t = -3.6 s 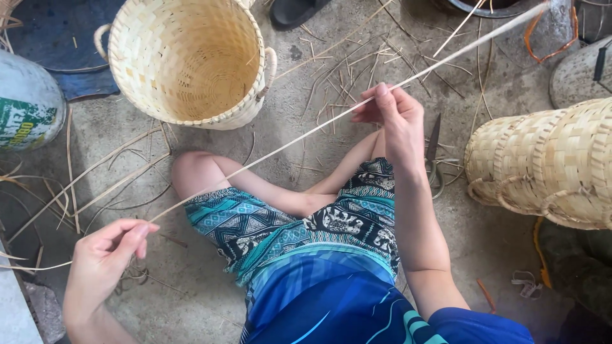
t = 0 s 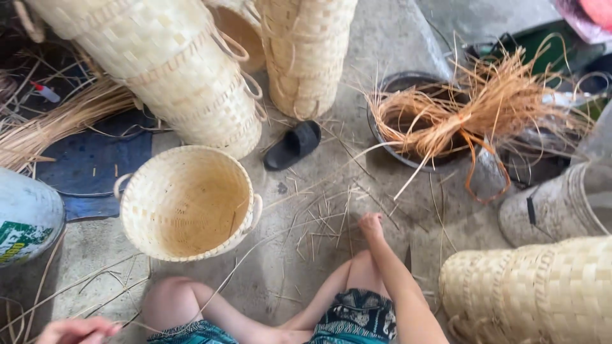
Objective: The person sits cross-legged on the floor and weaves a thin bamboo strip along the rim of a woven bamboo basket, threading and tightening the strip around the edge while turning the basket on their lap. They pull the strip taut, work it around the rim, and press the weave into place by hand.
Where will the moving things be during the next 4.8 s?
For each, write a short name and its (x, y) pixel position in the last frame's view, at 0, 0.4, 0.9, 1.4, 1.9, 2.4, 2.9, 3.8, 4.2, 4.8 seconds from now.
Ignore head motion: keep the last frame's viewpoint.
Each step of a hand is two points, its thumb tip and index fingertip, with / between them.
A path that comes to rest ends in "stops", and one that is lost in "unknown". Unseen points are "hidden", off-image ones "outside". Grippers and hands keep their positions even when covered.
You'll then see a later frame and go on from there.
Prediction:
long thin bamboo strip: (239, 263) (227, 268) (227, 274) (284, 272) (274, 288) (274, 280) (263, 283) (260, 282) (274, 282) (297, 275)
small metal weaving needle: hidden hidden (282, 294) (294, 316) (309, 343) (290, 317) (288, 319) (298, 328) (297, 327) (286, 336)
left hand: (117, 333)/(122, 313) (206, 317)/(213, 304) (271, 304)/(276, 298) (267, 306)/(273, 293) (274, 311)/(278, 295) (271, 317)/(279, 304) (283, 324)/(285, 319) (285, 340)/(288, 334) (289, 338)/(289, 333) (280, 340)/(283, 335)
right hand: (366, 221)/(370, 219) (367, 228)/(368, 226) (287, 304)/(281, 287) (292, 301)/(287, 288) (275, 310)/(274, 295) (294, 320)/(285, 303) (298, 317)/(303, 301) (307, 318)/(306, 308) (305, 318)/(305, 310) (292, 332)/(295, 323)

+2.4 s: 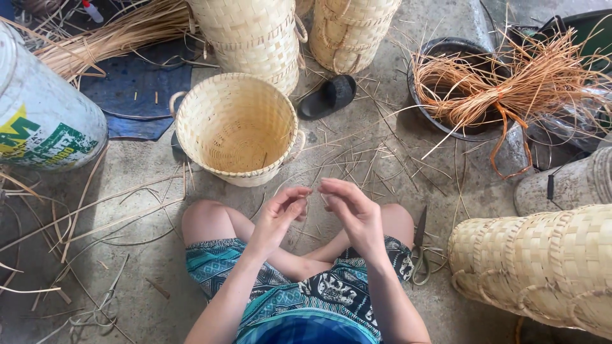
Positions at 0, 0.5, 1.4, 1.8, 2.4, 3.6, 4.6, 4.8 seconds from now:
woven bamboo basket with loop handles: (237, 128) (237, 128) (237, 128) (237, 128) (237, 128) (237, 128) (258, 137) (274, 155)
long thin bamboo strip: (311, 172) (301, 174) (299, 172) (310, 176) (331, 171) (392, 211) (436, 178) (423, 178)
small metal weaving needle: (325, 198) (322, 201) (328, 211) (326, 212) (320, 213) hidden (391, 226) (382, 220)
left hand: (303, 205)/(309, 197) (312, 212)/(314, 209) (316, 220)/(317, 219) (318, 220)/(317, 219) (311, 221)/(311, 220) (260, 256)/(269, 256) (243, 174)/(242, 169) (284, 177)/(268, 173)
right hand: (329, 200)/(322, 187) (331, 199)/(337, 188) (337, 203)/(336, 197) (335, 205)/(334, 201) (326, 210)/(327, 205) (511, 163)/(514, 156) (412, 209)/(406, 208) (402, 207)/(396, 204)

